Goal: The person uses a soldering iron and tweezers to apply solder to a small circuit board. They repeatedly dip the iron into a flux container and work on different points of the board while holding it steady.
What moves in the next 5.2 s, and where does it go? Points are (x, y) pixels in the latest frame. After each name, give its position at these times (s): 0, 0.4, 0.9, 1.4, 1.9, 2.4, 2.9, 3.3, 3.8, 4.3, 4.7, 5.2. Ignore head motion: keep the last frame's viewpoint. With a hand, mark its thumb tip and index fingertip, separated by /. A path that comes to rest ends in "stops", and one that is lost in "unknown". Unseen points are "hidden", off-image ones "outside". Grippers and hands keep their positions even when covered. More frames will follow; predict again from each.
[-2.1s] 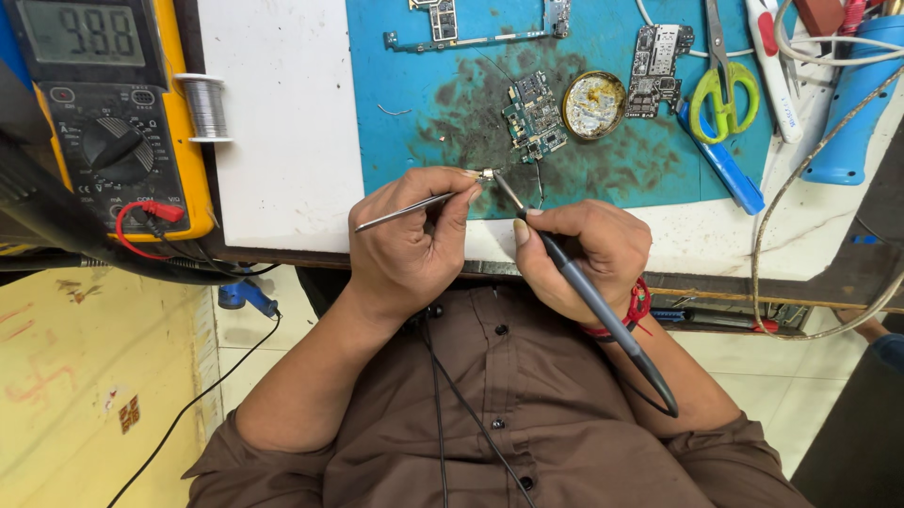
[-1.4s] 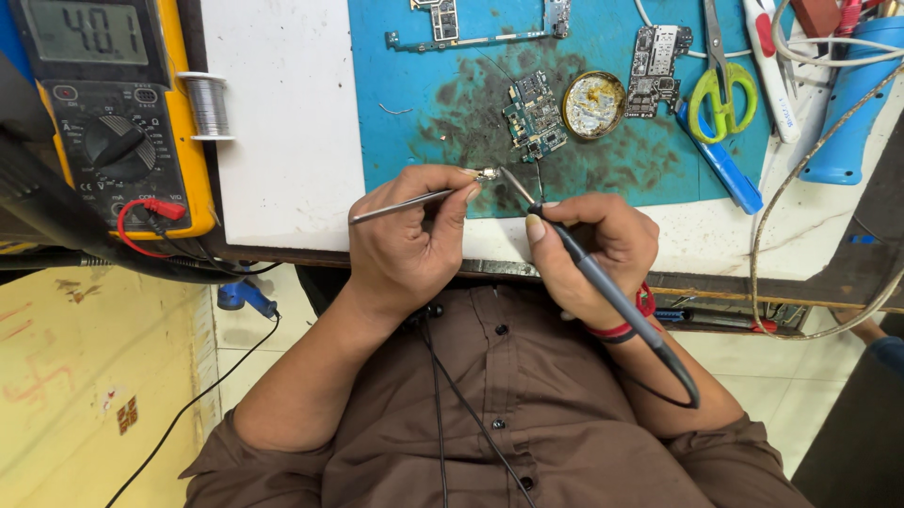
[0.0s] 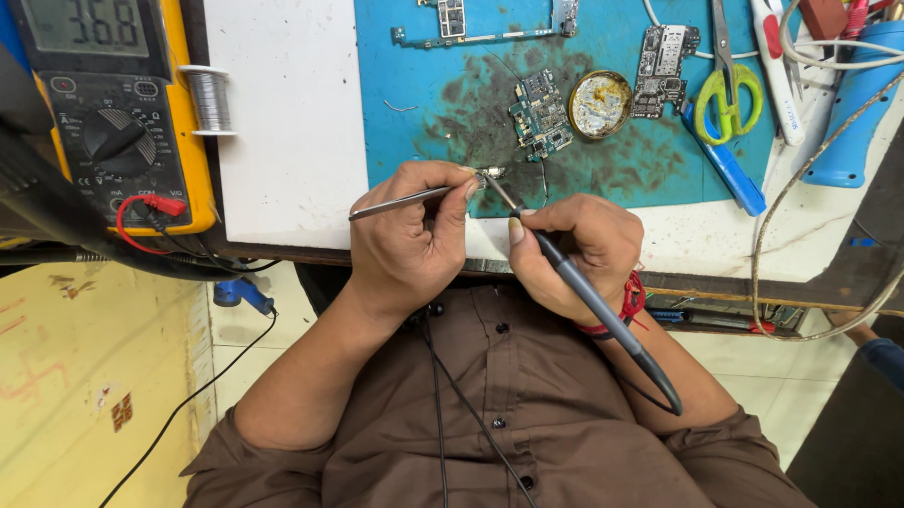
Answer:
grey soldering iron: (576, 279) (514, 296) (420, 423) (333, 464) (319, 495) (337, 504) outside (333, 451) (446, 463) (411, 392) (420, 394) (433, 374)
metal tweezers: (410, 199) (348, 216) (245, 367) (44, 380) (45, 404) (52, 404) (37, 439) (35, 399) (136, 394) (152, 364) (201, 370) (221, 374)
small narrow circuit board: (490, 174) (425, 191) (306, 351) (132, 349) (132, 381) (148, 378) (159, 409) (236, 361) (330, 350) (354, 300) (392, 308) (419, 283)
left hand: (458, 174)/(444, 169) (411, 206)/(397, 202) (303, 343)/(287, 340) (134, 360)/(105, 359) (129, 375)/(96, 376) (148, 373)/(114, 375) (128, 409)/(99, 403) (158, 382)/(124, 359) (229, 376)/(201, 358) (215, 347)/(199, 326) (254, 350)/(243, 334) (279, 355)/(261, 335)
right hand: (509, 216)/(525, 213) (462, 241)/(478, 239) (376, 366)/(391, 366) (268, 384)/(289, 385) (255, 397)/(272, 401) (269, 403)/(282, 407) (254, 409)/(228, 399) (300, 367)/(267, 366) (403, 361)/(405, 358) (362, 327)/(355, 299) (399, 336)/(372, 309) (395, 310)/(395, 288)

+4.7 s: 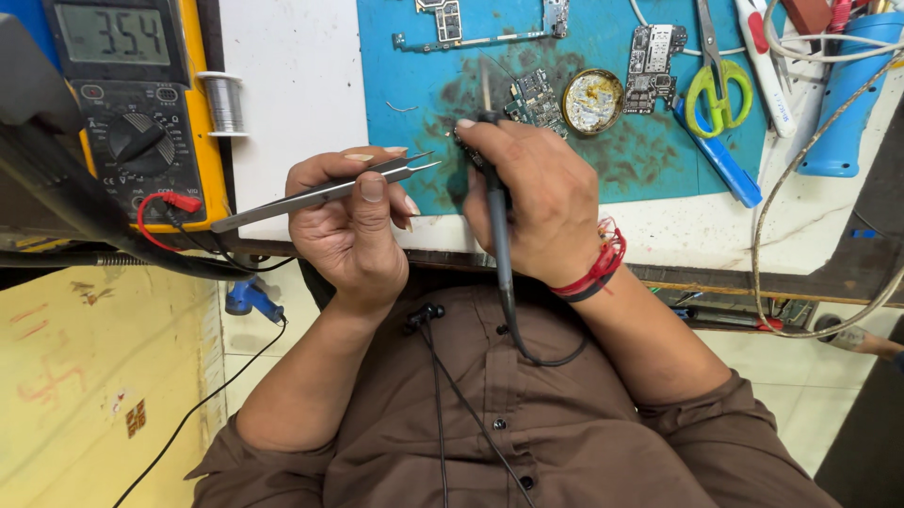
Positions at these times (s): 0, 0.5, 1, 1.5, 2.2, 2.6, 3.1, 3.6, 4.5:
grey soldering iron: (497, 214) (504, 208) (592, 202) (661, 130) (573, 174) (575, 175) (577, 174) (666, 141) (615, 242)
metal tweezers: (329, 192) (341, 200) (373, 175) (402, 167) (462, 202) (465, 204) (457, 193) (418, 178) (451, 181)
small narrow circuit board: (470, 155) (487, 145) (502, 136) stops
round flux tin: (593, 102) (593, 102) (593, 102) (632, 73) (512, 142) (516, 143) (514, 145) (621, 66) (621, 66)
left hand: (370, 176)/(358, 170) (386, 186)/(369, 174) (431, 160)/(414, 146) (456, 154)/(444, 130) (505, 173)/(500, 149) (514, 165)/(512, 145) (509, 168)/(504, 148) (479, 156)/(468, 147) (498, 157)/(490, 151)
right hand: (477, 175)/(467, 128) (471, 160)/(479, 123) (553, 120)/(564, 88) (603, 102)/(665, 36) (502, 175)/(551, 100) (509, 178)/(552, 104) (505, 180)/(558, 105) (602, 116)/(705, 31) (545, 187)/(563, 182)

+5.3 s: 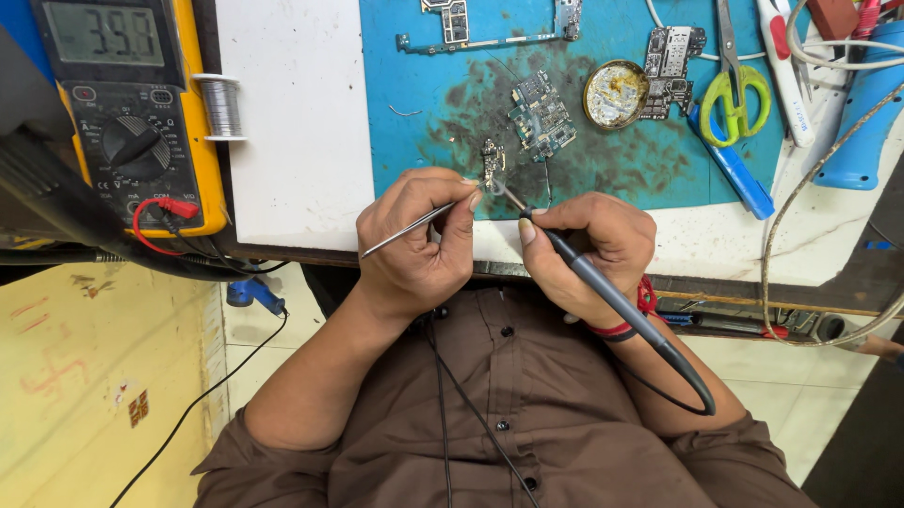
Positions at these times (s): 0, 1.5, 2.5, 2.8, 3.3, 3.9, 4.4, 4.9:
grey soldering iron: (596, 281) (611, 270) stops

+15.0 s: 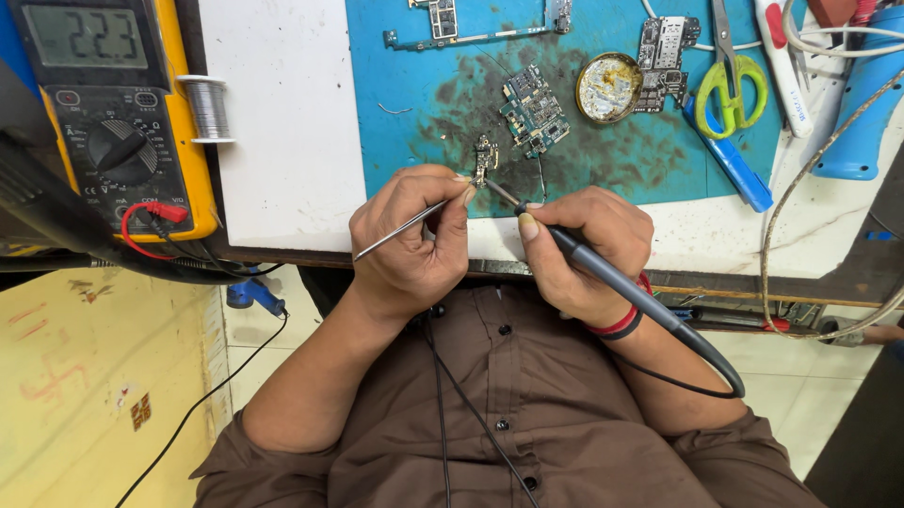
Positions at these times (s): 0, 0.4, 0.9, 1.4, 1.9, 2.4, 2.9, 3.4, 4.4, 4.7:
grey soldering iron: (597, 267) (596, 268) (593, 268) (591, 269) (593, 268) (593, 268) (591, 268) (590, 267) (632, 291) (641, 293)
metal tweezers: (414, 222) (413, 223) (413, 224) (413, 223) (413, 222) (412, 223) (412, 222) (412, 222) (449, 151) (449, 151)
solder wire spool: (206, 109) (206, 109) (206, 109) (206, 109) (206, 109) (206, 109) (206, 109) (206, 109) (222, 131) (250, 141)
left hand: (466, 188)/(455, 185) (464, 190)/(454, 187) (464, 190)/(454, 187) (464, 191)/(454, 188) (464, 191)/(454, 188) (464, 190)/(454, 187) (463, 190)/(452, 187) (463, 190)/(452, 187) (253, 178)/(194, 142) (257, 156)/(226, 141)
right hand: (527, 217)/(541, 214) (526, 218)/(539, 215) (524, 218)/(538, 215) (522, 218)/(536, 215) (523, 217)/(537, 214) (523, 215)/(537, 211) (522, 215)/(535, 211) (520, 215)/(534, 212) (561, 231)/(577, 215) (576, 236)/(586, 215)

